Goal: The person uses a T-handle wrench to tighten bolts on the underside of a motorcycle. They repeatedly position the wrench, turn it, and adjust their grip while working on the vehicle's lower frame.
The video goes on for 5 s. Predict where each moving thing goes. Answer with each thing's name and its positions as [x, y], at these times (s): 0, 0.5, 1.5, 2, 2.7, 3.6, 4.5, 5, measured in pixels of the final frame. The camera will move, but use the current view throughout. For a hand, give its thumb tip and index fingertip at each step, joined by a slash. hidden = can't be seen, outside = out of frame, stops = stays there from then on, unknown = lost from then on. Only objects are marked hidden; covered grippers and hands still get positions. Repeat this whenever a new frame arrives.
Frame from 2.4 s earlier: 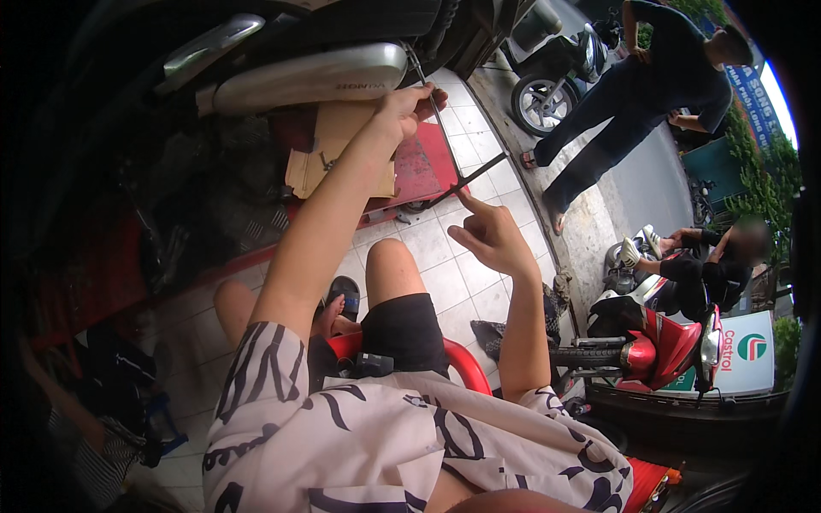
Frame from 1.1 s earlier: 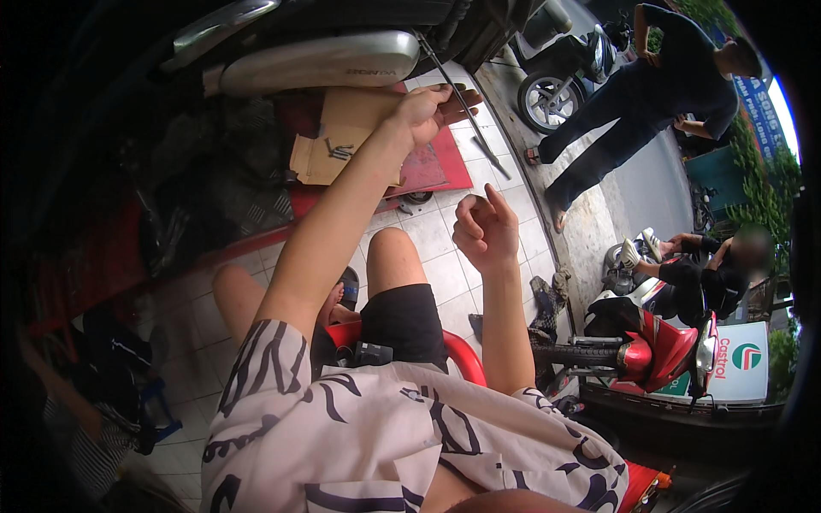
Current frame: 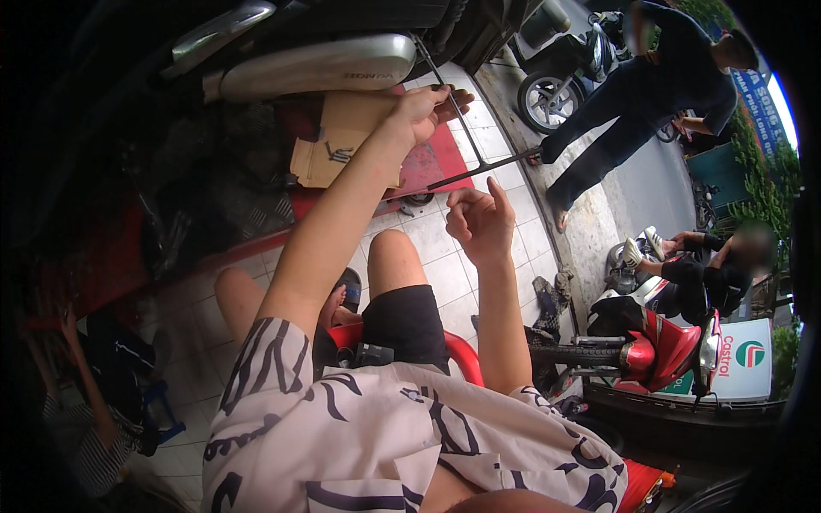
left hand: [446, 86]/[453, 90] [446, 88]/[456, 92] [371, 132]/[369, 134] [442, 118]/[450, 117] [419, 126]/[429, 135] [453, 120]/[464, 122] [339, 179]/[339, 161] [440, 106]/[452, 106]
right hand: [487, 180]/[449, 199] [499, 149]/[490, 157] [475, 145]/[469, 128] [489, 157]/[459, 136] [475, 138]/[468, 140] [480, 161]/[451, 170] [470, 143]/[453, 129] [486, 143]/[468, 135]

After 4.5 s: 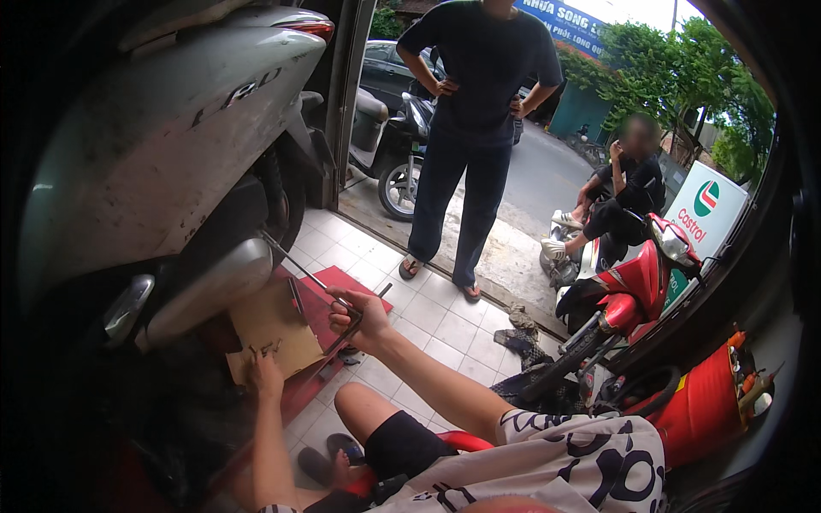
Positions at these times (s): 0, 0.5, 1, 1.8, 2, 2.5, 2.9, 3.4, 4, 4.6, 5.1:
metal T-handle wrench: [318, 282] [324, 281] [319, 282] [354, 292] [365, 305] [366, 361] [355, 383] [345, 392] [232, 360] [196, 349] [194, 355]
small steel bolt: hidden hidden hidden hidden hidden [290, 338] [272, 372] [253, 380] [169, 298] hidden hidden
left hand: [277, 369]/[269, 355] [310, 275]/[319, 269] [317, 276]/[321, 274] [279, 358]/[273, 347] [281, 348]/[278, 341] [288, 342]/[291, 337] [271, 372]/[274, 367] [262, 383]/[264, 381] [176, 301]/[178, 303] [161, 286]/[166, 293] [171, 282]/[159, 298]
right hand: [346, 291]/[328, 289] [359, 282]/[341, 287] [365, 324]/[359, 297] [372, 289]/[350, 286] [397, 321]/[381, 307] [416, 378]/[395, 363] [414, 388]/[388, 377] [407, 395]/[380, 385] [271, 406]/[246, 364] [244, 399]/[232, 354] [237, 417]/[227, 369]

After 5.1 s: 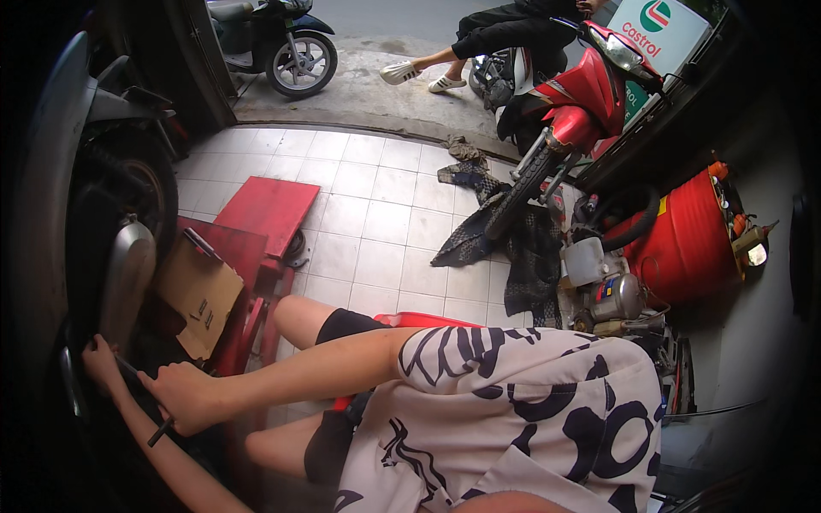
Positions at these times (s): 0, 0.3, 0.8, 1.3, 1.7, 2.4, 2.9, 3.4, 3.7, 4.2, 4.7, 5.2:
metal T-handle wrench: [136, 373] [136, 376] [140, 366] [146, 367] [145, 371] [141, 404] [132, 403] [140, 396] [139, 392] [131, 389] stops
left hand: [95, 325]/[100, 342] [95, 334]/[105, 345] [126, 364]/[130, 345] [121, 359]/[129, 356] [125, 365]/[122, 370] [207, 411]/[180, 406] [182, 430]/[150, 429] [184, 418]/[163, 421] [191, 419]/[180, 427] [186, 400]/[168, 380] [181, 415]/[157, 428] [175, 411]/[151, 407]
right hand: [178, 411]/[153, 371] [187, 417]/[152, 376] [163, 388]/[146, 367] [191, 309]/[193, 327] [161, 382]/[169, 385] [136, 402]/[145, 407] [127, 388]/[137, 392] [123, 376]/[131, 382] [119, 373]/[126, 379] [123, 382]/[135, 387] [119, 379]/[127, 384] [121, 368]/[128, 372]

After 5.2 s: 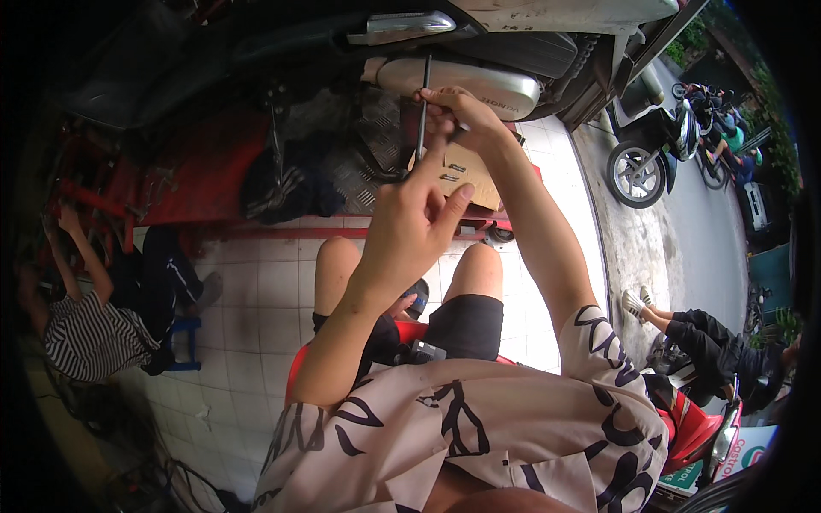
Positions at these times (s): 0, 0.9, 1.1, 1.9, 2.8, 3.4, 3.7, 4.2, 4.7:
metal T-handle wrench: [423, 113] [438, 104] [431, 104] [440, 119] [437, 114] [470, 207] [502, 265] [496, 273] [483, 293]
small steel bolt: hidden hidden hidden hidden hidden [455, 175] [455, 175] [452, 172] [460, 193]
left hand: [461, 191]/[433, 149] [467, 156]/[444, 128] [450, 160]/[435, 133] [454, 181]/[457, 170] [451, 166]/[447, 166] [469, 244]/[484, 230] [441, 182]/[439, 176] [444, 183]/[442, 180] [448, 197]/[457, 200]
right hand: [423, 94]/[419, 102] [434, 72]/[425, 80] [431, 73]/[421, 81] [434, 92]/[427, 109] [430, 85]/[420, 99] [467, 181]/[469, 203] [501, 253]/[505, 269] [494, 265]/[499, 284] [485, 288]/[491, 313]

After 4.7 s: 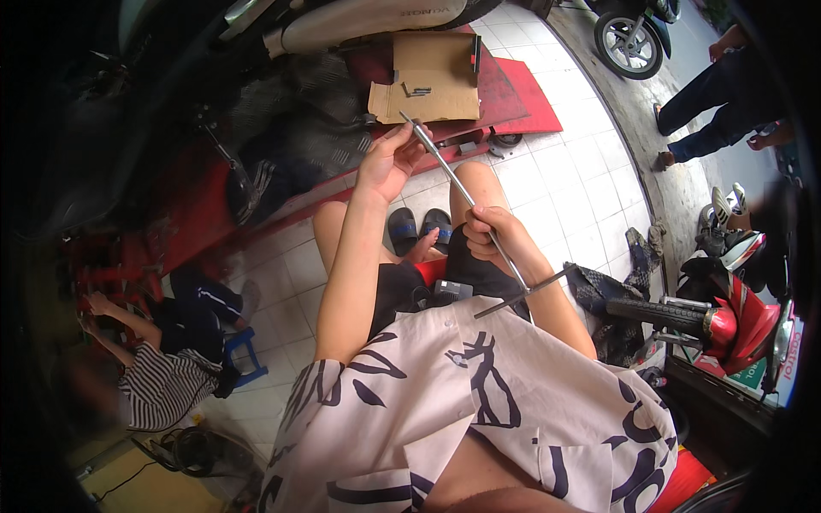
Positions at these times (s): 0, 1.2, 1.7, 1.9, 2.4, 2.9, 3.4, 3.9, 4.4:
metal T-handle wrench: [476, 210] [315, 101] [302, 89] [291, 91] [295, 108] [276, 117] [272, 123] [277, 106] [275, 106]
left hand: [405, 124]/[417, 124] [267, 39]/[279, 37] [265, 32]/[281, 29] [274, 80]/[302, 75] [290, 182]/[307, 172] [310, 180]/[281, 148] [314, 165]/[289, 136] [337, 164]/[292, 142] [348, 161]/[305, 131]
right hand: [475, 205]/[490, 230] [368, 104]/[338, 138] [322, 108]/[309, 105] [279, 123]/[292, 111] [287, 115]/[291, 127] [276, 108]/[297, 110] [271, 109]/[288, 109] [270, 90]/[279, 94] [272, 82]/[279, 85]

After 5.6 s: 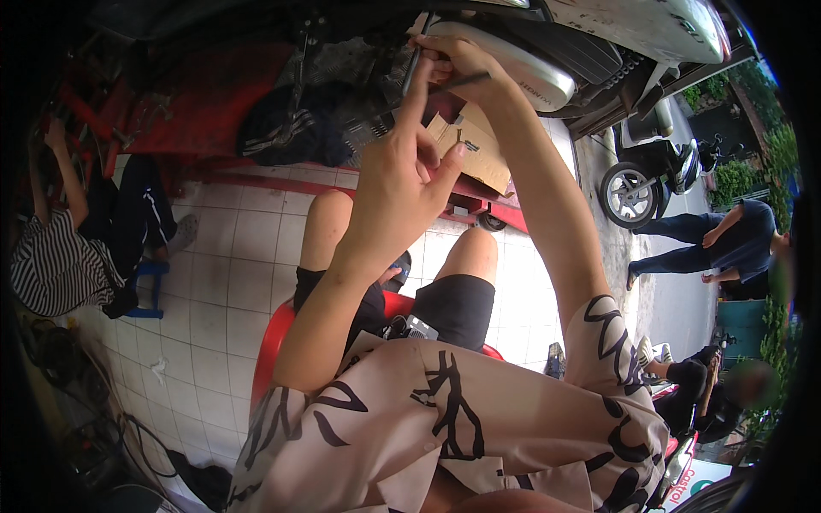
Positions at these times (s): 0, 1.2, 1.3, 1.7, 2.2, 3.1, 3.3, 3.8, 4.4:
metal T-handle wrench: [416, 62] [424, 63] [418, 68] [419, 64] [417, 61] [427, 57] [448, 81] [500, 241] [487, 254]
left hand: [467, 159]/[432, 101] [405, 130]/[402, 91] [423, 123]/[405, 70] [402, 111]/[400, 109] [400, 84]/[423, 104] [432, 91]/[444, 100] [468, 210]/[464, 201] [447, 147]/[447, 140] [458, 151]/[459, 154]
right hand: [418, 41]/[413, 45] [421, 50]/[415, 61] [413, 57]/[416, 68] [414, 55]/[424, 70] [420, 55]/[410, 56] [414, 53]/[414, 66] [442, 84]/[438, 102] [502, 242]/[498, 259] [486, 259]/[484, 279]

